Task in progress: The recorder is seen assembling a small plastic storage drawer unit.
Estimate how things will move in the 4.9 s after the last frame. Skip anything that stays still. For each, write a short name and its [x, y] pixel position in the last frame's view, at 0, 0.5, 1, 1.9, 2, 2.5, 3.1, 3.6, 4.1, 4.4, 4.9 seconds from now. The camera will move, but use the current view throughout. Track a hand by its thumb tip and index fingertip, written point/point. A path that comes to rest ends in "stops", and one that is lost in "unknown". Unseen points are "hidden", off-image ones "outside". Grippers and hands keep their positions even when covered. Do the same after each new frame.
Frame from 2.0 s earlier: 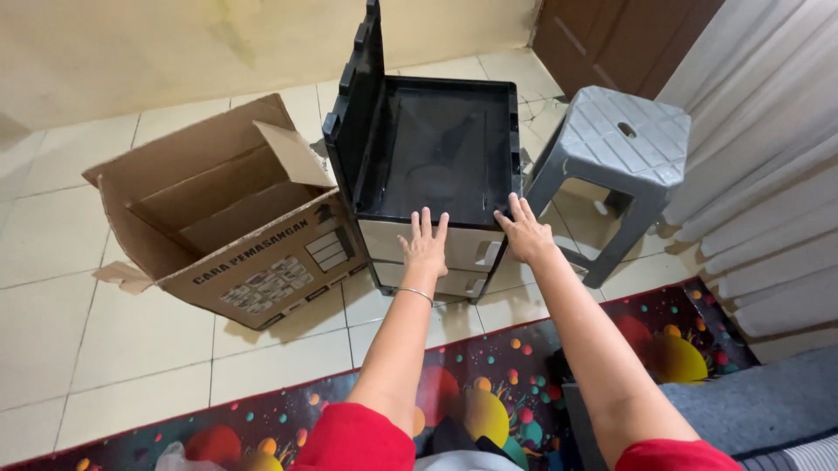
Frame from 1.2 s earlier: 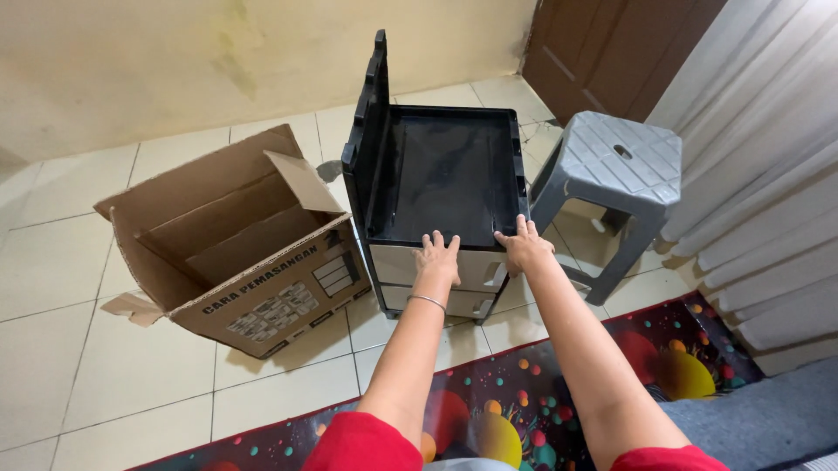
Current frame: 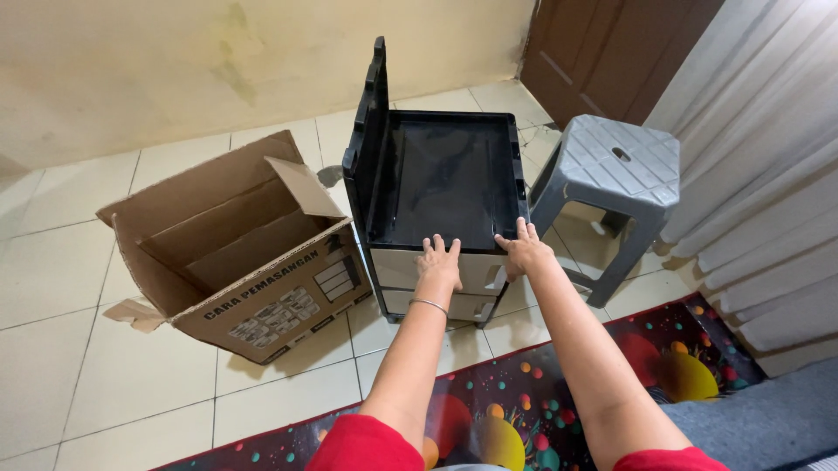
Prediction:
black plastic side panel: hidden hidden hidden hidden hidden outside outside outside outside [762, 291] [589, 225]
left hand: [458, 292]/[457, 239] [458, 291]/[456, 237] [457, 291]/[455, 237] [456, 293]/[456, 235] [454, 293]/[457, 234] [568, 281]/[558, 276] outside outside outside/[826, 413] [717, 341]/[700, 304] [551, 257]/[544, 229]
right hand: [512, 283]/[495, 234] [512, 282]/[494, 233] [510, 282]/[494, 232] [511, 280]/[495, 230] [512, 278]/[497, 230] [596, 277]/[607, 265] outside outside outside [747, 394]/[756, 387] [650, 278]/[669, 272]

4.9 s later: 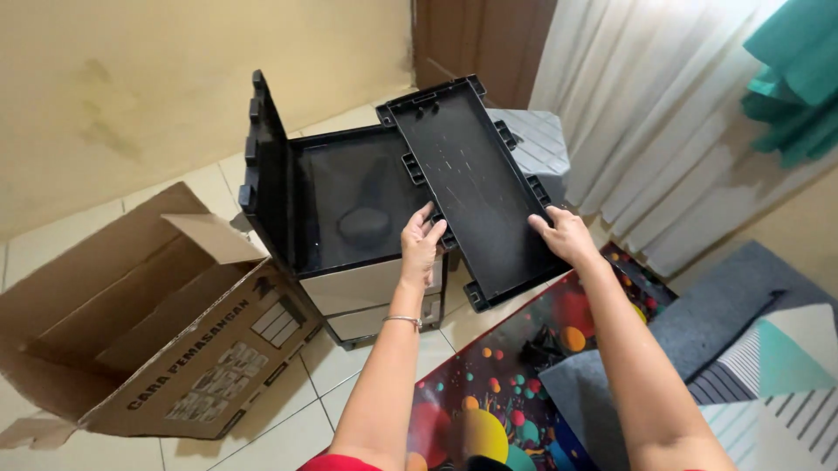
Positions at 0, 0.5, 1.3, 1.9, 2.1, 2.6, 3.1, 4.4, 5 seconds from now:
black plastic side panel: [474, 190] [444, 128] [379, 102] [387, 105] [398, 82] [429, 108] [425, 134] [426, 137] [417, 141]
left hand: [444, 221]/[434, 200] [454, 182]/[418, 175] [393, 166]/[389, 154] [404, 154]/[400, 146] [427, 130]/[422, 131] [437, 237]/[419, 207] [445, 236]/[427, 209] [443, 236]/[427, 211] [452, 233]/[414, 186]
right hand: [529, 219]/[544, 211] [511, 191]/[515, 158] [404, 191]/[407, 161] [411, 197]/[422, 146] [414, 175]/[431, 132] [444, 131]/[457, 104] [438, 141]/[441, 85] [436, 141]/[437, 90] [422, 138]/[420, 90]

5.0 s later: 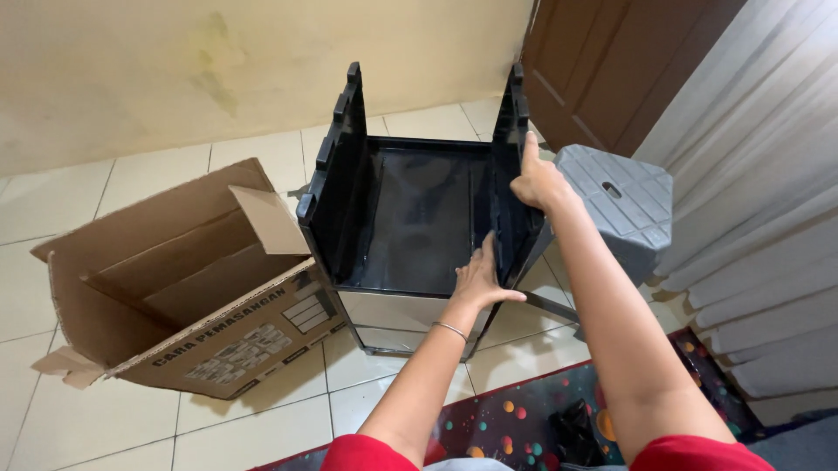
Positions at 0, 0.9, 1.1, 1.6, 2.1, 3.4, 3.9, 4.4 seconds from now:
black plastic side panel: [516, 186] [515, 188] [519, 185] [508, 180] [509, 191] [562, 187] hidden hidden
left hand: [525, 302]/[496, 233] [508, 284]/[504, 244] [510, 292]/[506, 244] [504, 300]/[502, 244] [503, 261]/[500, 224] [747, 358]/[744, 323] outside outside
right hand: [524, 185]/[538, 128] [504, 177]/[540, 129] [512, 118]/[559, 65] [484, 175]/[522, 123] [510, 170]/[522, 139] [763, 328]/[818, 316] outside outside

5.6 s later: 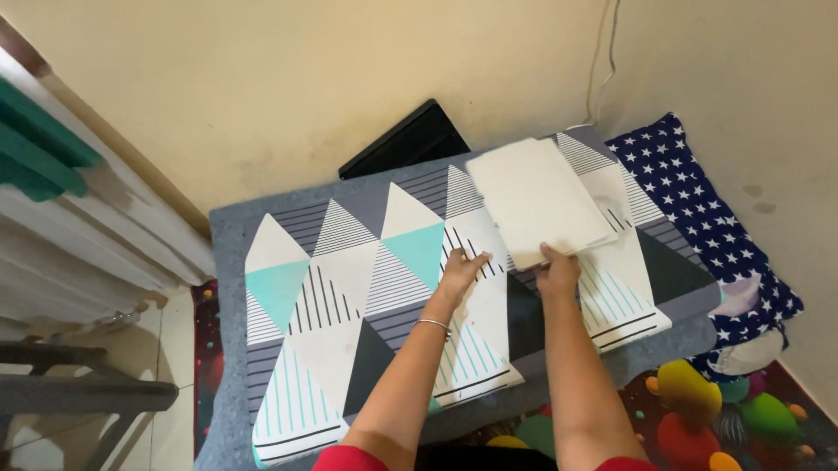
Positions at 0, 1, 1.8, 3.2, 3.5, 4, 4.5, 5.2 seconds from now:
beige plastic panel with tabs: [534, 200] [281, 270] [252, 295] outside outside hidden outside outside
beige plastic panel with tabs: [576, 203] [282, 242] [363, 283] hidden hidden hidden hidden hidden
left hand: [489, 254]/[465, 246] [255, 301]/[252, 280] [204, 313]/[211, 297] outside outside outside outside outside
right hand: [542, 247]/[561, 233] [390, 248]/[389, 246] [420, 260]/[423, 254] outside outside outside outside outside

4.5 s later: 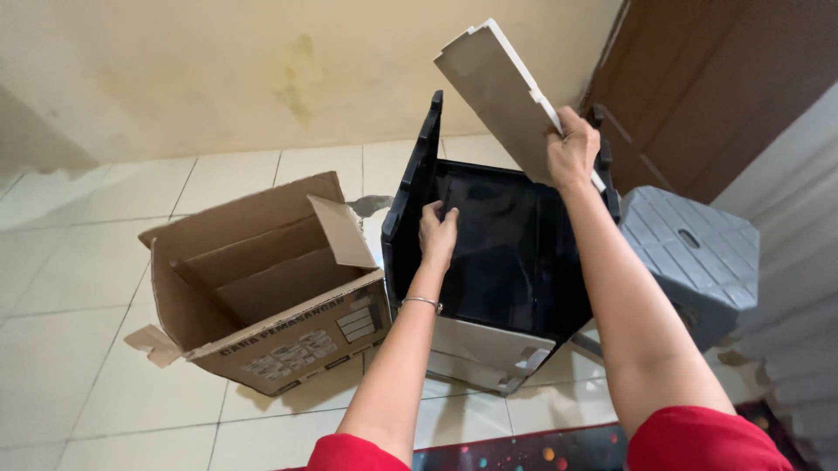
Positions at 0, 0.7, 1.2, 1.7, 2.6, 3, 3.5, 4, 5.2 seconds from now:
beige plastic panel with tabs: [513, 107] [491, 85] [498, 96] [503, 89] [504, 102] [513, 116] [507, 129] [510, 145] [509, 143]
left hand: [454, 206]/[437, 202] [451, 141]/[436, 124] [441, 128]/[425, 93] [429, 130]/[429, 104] [428, 121]/[427, 107] [430, 119]/[430, 107] [430, 121]/[435, 99] stops
right hand: [554, 132]/[553, 119] [531, 98]/[531, 86] [534, 99]/[532, 91] [538, 93]/[533, 77] [544, 95]/[529, 82] [530, 113]/[517, 96] [520, 113]/[503, 102] [522, 132]/[511, 121] [521, 130]/[509, 116]

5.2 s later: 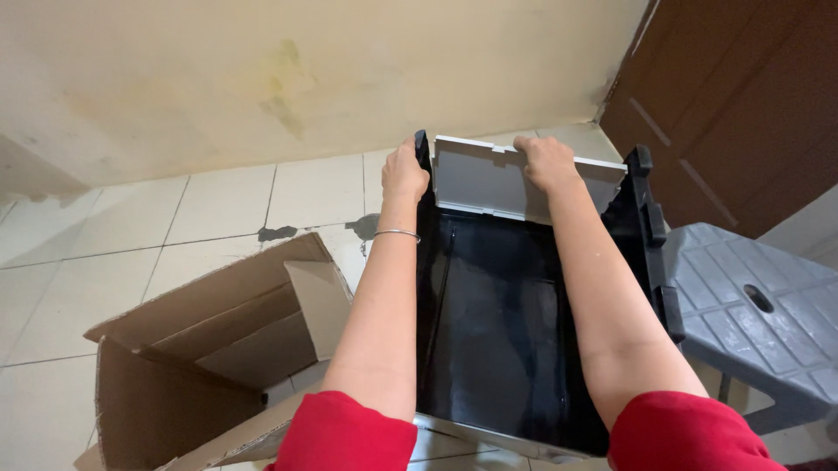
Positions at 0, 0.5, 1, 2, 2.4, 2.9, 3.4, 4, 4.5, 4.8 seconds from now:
beige plastic panel with tabs: [519, 182] [519, 184] [517, 187] [529, 189] [523, 185] [519, 186] [520, 184] [509, 196] stops
left hand: [414, 171]/[413, 135] [414, 171]/[412, 137] [459, 181]/[480, 145] [459, 158]/[460, 148] [509, 260]/[489, 215] [484, 260]/[455, 201] [485, 261]/[457, 208] [401, 245]/[374, 181] [407, 239]/[404, 214] [413, 237]/[402, 202]
right hand: [533, 165]/[516, 147] [523, 164]/[514, 154] [524, 182]/[521, 144] [622, 168]/[617, 167] [622, 176]/[594, 160] [613, 177]/[592, 153] [616, 170]/[590, 151] [592, 179]/[576, 165] [565, 211]/[545, 153] [566, 255]/[559, 183]

